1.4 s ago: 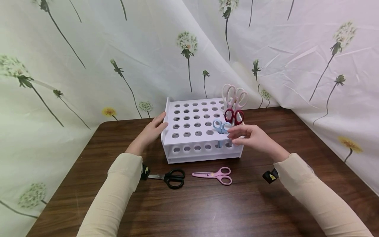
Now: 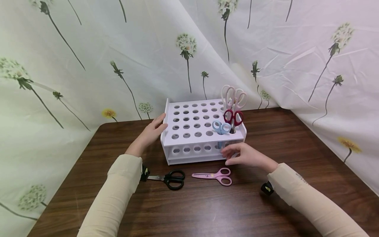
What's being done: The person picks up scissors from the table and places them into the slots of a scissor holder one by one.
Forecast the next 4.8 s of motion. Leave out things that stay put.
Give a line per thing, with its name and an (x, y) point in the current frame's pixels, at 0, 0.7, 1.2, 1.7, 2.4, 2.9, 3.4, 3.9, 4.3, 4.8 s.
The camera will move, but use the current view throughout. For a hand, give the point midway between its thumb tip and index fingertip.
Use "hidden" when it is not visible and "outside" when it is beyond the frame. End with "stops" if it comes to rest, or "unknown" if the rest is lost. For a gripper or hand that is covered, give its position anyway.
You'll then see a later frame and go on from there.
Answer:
pink scissors: (214, 176) (214, 176) (214, 176) (214, 176) (215, 176) (217, 176) (217, 174) (216, 160) (216, 151) (216, 129)
right hand: (215, 158) (213, 163) (212, 166) (211, 170) (214, 174) (219, 175) (218, 173) (214, 159) (213, 150) (216, 127)

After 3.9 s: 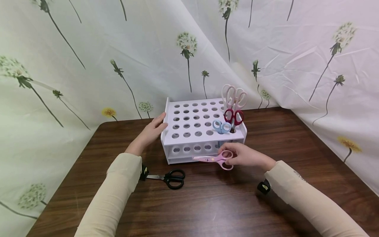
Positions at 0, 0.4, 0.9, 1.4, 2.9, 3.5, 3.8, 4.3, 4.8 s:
pink scissors: (216, 159) (216, 151) (217, 129) (218, 122) (222, 119) (223, 120) (222, 121) (219, 121) (216, 122)
right hand: (214, 159) (213, 149) (216, 127) (217, 118) (221, 112) (220, 111) (219, 112) (216, 113) (213, 113)

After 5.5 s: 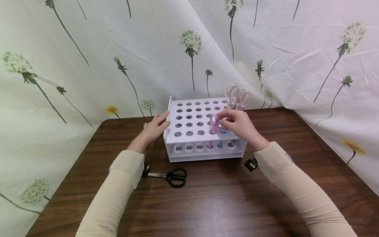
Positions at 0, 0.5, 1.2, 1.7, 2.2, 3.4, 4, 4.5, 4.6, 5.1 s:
right hand: (211, 120) (211, 121) (211, 121) (206, 123) (199, 130) (180, 158) (175, 165) (170, 172) (169, 173) (168, 175)

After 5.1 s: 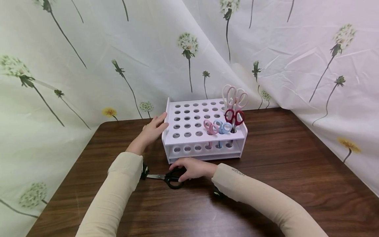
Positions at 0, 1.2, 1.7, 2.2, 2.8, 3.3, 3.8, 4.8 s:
black-handled scissors: (167, 178) (171, 176) (174, 174) (178, 168) (183, 156) (190, 143) (195, 126) (208, 113)
right hand: (167, 176) (172, 178) (172, 171) (177, 160) (184, 144) (192, 128) (200, 109) (213, 95)

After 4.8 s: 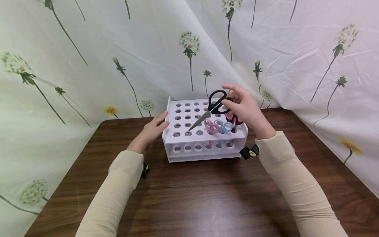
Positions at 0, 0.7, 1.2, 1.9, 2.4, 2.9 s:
black-handled scissors: (209, 112) (212, 111) (212, 114) (207, 119) (203, 125) hidden
right hand: (214, 94) (215, 94) (211, 97) (205, 103) (201, 108) unknown

